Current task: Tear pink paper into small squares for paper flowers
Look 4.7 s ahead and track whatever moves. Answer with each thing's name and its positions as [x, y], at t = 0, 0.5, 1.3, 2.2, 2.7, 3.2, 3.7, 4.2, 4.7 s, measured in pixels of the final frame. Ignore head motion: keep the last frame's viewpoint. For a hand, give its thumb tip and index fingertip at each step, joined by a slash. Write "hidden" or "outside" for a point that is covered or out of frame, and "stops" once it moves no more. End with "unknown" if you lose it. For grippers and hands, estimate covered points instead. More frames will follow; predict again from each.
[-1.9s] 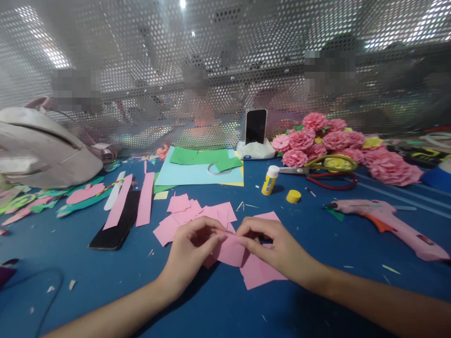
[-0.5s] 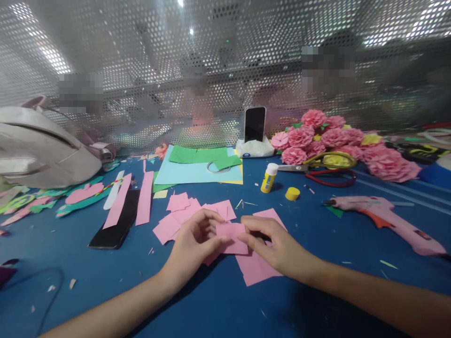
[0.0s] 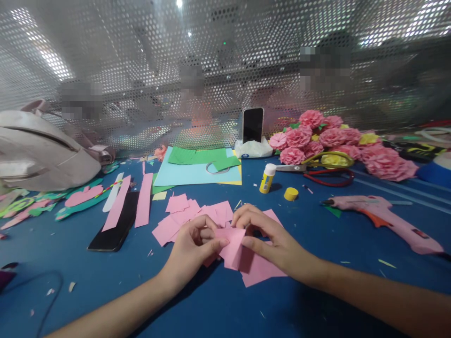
pink paper piece: [230, 246] [231, 252] [233, 267] [237, 264] [229, 255] [228, 253] [227, 252] [226, 248] [227, 257]
left hand: [230, 238]/[214, 238] [224, 242]/[225, 237] [234, 250]/[225, 272] [233, 246]/[226, 267] [228, 237]/[225, 254] [228, 238]/[221, 252] [227, 236]/[222, 250] [226, 240]/[225, 246] [229, 242]/[230, 246]
right hand: [240, 237]/[239, 237] [235, 238]/[238, 247] [236, 250]/[244, 262] [236, 245]/[245, 256] [232, 240]/[238, 243] [230, 237]/[246, 244] [234, 235]/[243, 242] [234, 236]/[236, 235] [231, 243]/[232, 247]

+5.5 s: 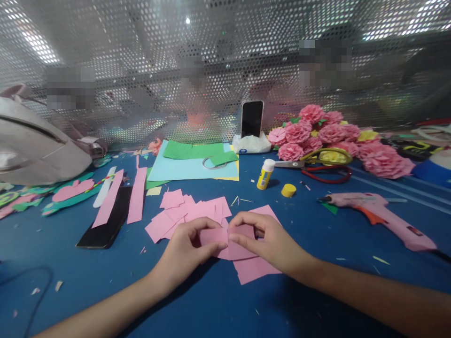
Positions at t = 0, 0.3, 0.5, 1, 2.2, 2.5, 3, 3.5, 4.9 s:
pink paper piece: [223, 242] [222, 241] [220, 237] [216, 230] [220, 238] [219, 230] [218, 251] [237, 228] [233, 234]
left hand: [226, 241]/[223, 237] [225, 234]/[217, 240] [223, 230]/[218, 234] [216, 221]/[215, 224] [223, 234]/[219, 240] [221, 239]/[218, 244] [226, 249]/[235, 264] [210, 253]/[244, 235] [227, 236]/[221, 255]
right hand: [229, 235]/[230, 236] [228, 234]/[233, 238] [231, 231]/[234, 232] [232, 226]/[238, 231] [231, 230]/[234, 233] [247, 212]/[241, 225] [231, 239]/[228, 231] [249, 216]/[248, 202] [237, 220]/[239, 230]

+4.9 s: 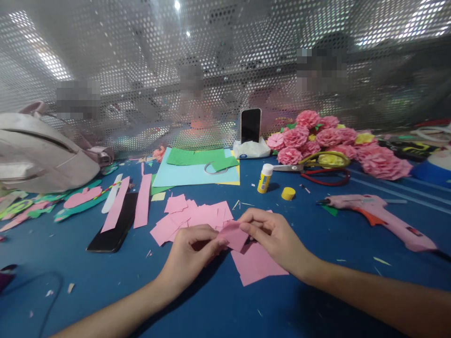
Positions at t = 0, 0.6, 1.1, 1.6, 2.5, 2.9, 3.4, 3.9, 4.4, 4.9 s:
pink paper piece: [233, 236] [243, 250] [225, 246] [228, 249] [228, 269] [228, 272] [230, 269] [222, 250] [216, 238] [212, 233]
left hand: [228, 238]/[223, 256] [233, 249]/[231, 263] [222, 234]/[227, 220] [228, 245]/[231, 234] [231, 251]/[228, 254] [230, 253]/[224, 267] [228, 253]/[226, 266] [224, 234]/[217, 245] [220, 231]/[213, 237] [214, 223]/[207, 233]
right hand: [237, 222]/[240, 232] [236, 228]/[241, 236] [231, 233]/[245, 246] [232, 238]/[241, 250] [235, 250]/[243, 263] [234, 249]/[244, 264] [232, 248]/[242, 264] [229, 236]/[241, 241] [232, 229]/[241, 234] [234, 220]/[244, 227]

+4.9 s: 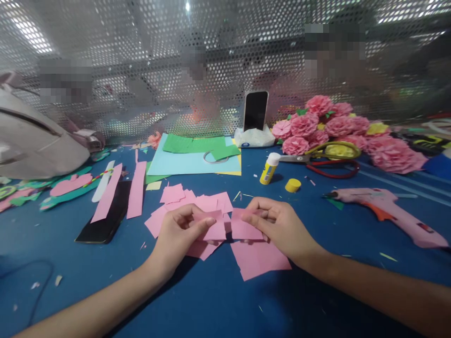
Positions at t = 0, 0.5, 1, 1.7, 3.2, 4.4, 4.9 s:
pink paper piece: [212, 227] [225, 235] [229, 240] [173, 201] hidden hidden [183, 208]
pink paper piece: [246, 225] [237, 233] [233, 243] [172, 205] hidden hidden hidden
pink paper square: [270, 256] [270, 256] [270, 256] [270, 256] [273, 281] [230, 241] [235, 283]
left hand: [214, 217]/[207, 227] [217, 228]/[230, 219] [223, 234]/[234, 227] [183, 199]/[191, 196] [190, 227]/[198, 226] [227, 235]/[228, 231] [229, 274]/[229, 272]
right hand: [238, 214]/[248, 221] [235, 226]/[232, 208] [242, 217]/[242, 217] [248, 218]/[241, 217] [288, 276]/[278, 276] [233, 229]/[230, 224] [243, 270]/[239, 267]

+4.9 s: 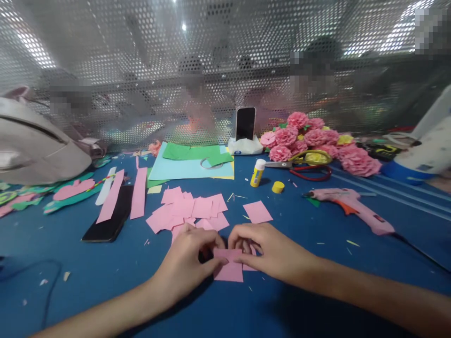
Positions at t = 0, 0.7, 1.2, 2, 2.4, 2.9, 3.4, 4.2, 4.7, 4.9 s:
pink paper square: [229, 266] [230, 266] [229, 265] [230, 266] [230, 268] [233, 267] [232, 269] [232, 254] [234, 267] [233, 264]
left hand: [224, 259]/[224, 256] [213, 263]/[222, 261] [213, 261]/[222, 260] [214, 266]/[224, 264] [217, 270]/[224, 266] [219, 274]/[225, 271] [218, 281]/[228, 269] [231, 244]/[226, 248] [224, 256]/[230, 254] [223, 257]/[231, 265]
right hand: [236, 254]/[232, 252] [238, 288]/[227, 269] [237, 279]/[226, 269] [238, 281]/[229, 268] [230, 292]/[225, 261] [237, 283]/[232, 266] [241, 280]/[245, 271] [244, 256]/[256, 265] [243, 254]/[243, 255] [246, 256]/[241, 259]

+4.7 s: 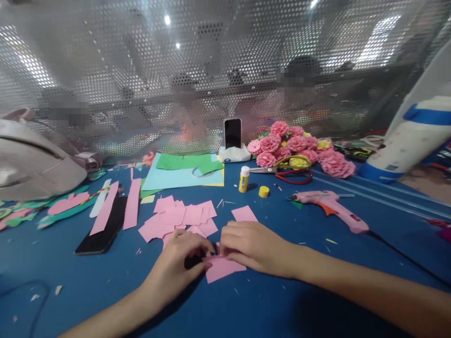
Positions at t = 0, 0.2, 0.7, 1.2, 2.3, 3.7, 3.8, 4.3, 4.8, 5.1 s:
pink paper square: [218, 268] [217, 264] [217, 265] [218, 264] [218, 265] [212, 264] [211, 264] [216, 265] [216, 256] [218, 256]
left hand: [209, 258]/[214, 256] [207, 258]/[214, 266] [206, 267]/[217, 266] [206, 268]/[217, 267] [205, 274]/[218, 269] [203, 269]/[213, 269] [203, 269]/[213, 269] [210, 270]/[215, 257] [209, 247]/[220, 262] [206, 246]/[216, 259]
right hand: [226, 255]/[227, 256] [229, 256]/[225, 260] [231, 257]/[223, 266] [230, 257]/[224, 266] [225, 266]/[219, 263] [216, 285]/[213, 258] [219, 281]/[217, 257] [219, 254]/[223, 246] [218, 249]/[209, 241] [219, 253]/[229, 252]

